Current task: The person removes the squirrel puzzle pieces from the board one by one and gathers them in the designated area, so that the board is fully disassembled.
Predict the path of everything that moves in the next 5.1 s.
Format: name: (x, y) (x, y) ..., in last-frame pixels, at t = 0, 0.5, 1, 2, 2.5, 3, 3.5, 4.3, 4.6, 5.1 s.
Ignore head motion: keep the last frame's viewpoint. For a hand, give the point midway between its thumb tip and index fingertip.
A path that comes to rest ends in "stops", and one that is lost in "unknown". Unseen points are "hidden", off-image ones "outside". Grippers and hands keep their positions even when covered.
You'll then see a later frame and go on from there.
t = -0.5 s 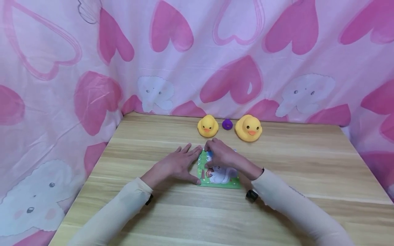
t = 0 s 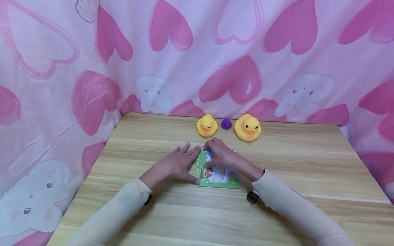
puzzle piece with treetop and sky: (206, 156) (207, 155) (207, 155) (250, 159) stops
puzzle piece with sky and squirrel ear: (217, 155) (217, 155) (217, 155) (217, 155) (217, 155) (217, 155) (218, 154) (218, 154) (219, 153) (257, 156)
right hand: (204, 159) (207, 157) (208, 156) (252, 160) (240, 158) (218, 159) (217, 158) (218, 156) (221, 156) (260, 159)

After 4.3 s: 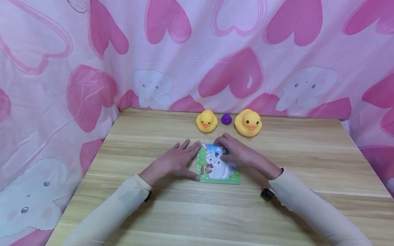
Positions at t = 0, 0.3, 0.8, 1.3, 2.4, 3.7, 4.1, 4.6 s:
puzzle piece with sky and squirrel ear: (218, 150) (219, 150) (257, 152) (268, 156) stops
right hand: (218, 153) (221, 153) (260, 155) (271, 159) (229, 156) (227, 156) (228, 154) (232, 153)

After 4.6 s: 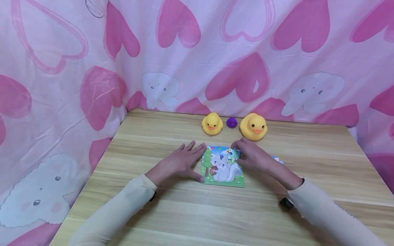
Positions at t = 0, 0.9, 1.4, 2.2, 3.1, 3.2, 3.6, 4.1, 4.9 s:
puzzle piece with flower and small trees: (233, 155) (287, 161) (293, 165) stops
puzzle piece with tree and squirrel cheek: (212, 165) (212, 165) (212, 165) (212, 165) (211, 164) (211, 164) (211, 163) (211, 163) (219, 160)
right hand: (237, 156) (289, 163) (285, 159) (225, 164) (209, 164) (209, 164) (209, 165) (210, 166) (218, 162)

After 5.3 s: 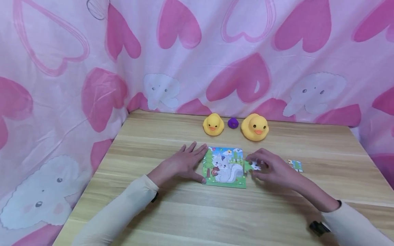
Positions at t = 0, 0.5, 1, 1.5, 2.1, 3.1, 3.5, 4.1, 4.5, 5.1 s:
puzzle piece with tree and squirrel cheek: (252, 167) (262, 176) hidden hidden hidden (261, 177) stops
puzzle piece with squirrel face: (225, 165) (225, 165) (225, 165) (225, 165) (226, 165) (273, 170) (280, 181) stops
right hand: (249, 170) (260, 179) (248, 173) (224, 168) (225, 165) (275, 169) (282, 181) (264, 171) (237, 168) (234, 169)

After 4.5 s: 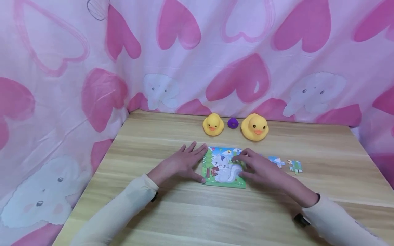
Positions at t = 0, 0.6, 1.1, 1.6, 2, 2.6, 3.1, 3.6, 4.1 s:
puzzle piece with squirrel tail: (236, 167) (235, 167) (235, 167) (239, 164) (269, 165) (299, 185) stops
right hand: (237, 168) (234, 169) (234, 168) (240, 166) (270, 167) (302, 186) (291, 181) (245, 175) (214, 177)

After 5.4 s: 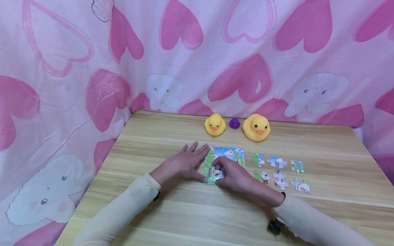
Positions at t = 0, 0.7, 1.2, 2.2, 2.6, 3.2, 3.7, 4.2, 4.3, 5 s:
puzzle piece with trunk and grass: (214, 176) (218, 175) (256, 190) (265, 201) stops
puzzle piece with squirrel belly: (225, 177) (225, 177) (225, 177) (225, 177) (225, 177) (226, 177) (225, 176) (225, 175) (224, 175) (240, 177)
right hand: (215, 176) (219, 176) (257, 192) (250, 185) (229, 178) (227, 178) (225, 178) (224, 179) (224, 179) (240, 181)

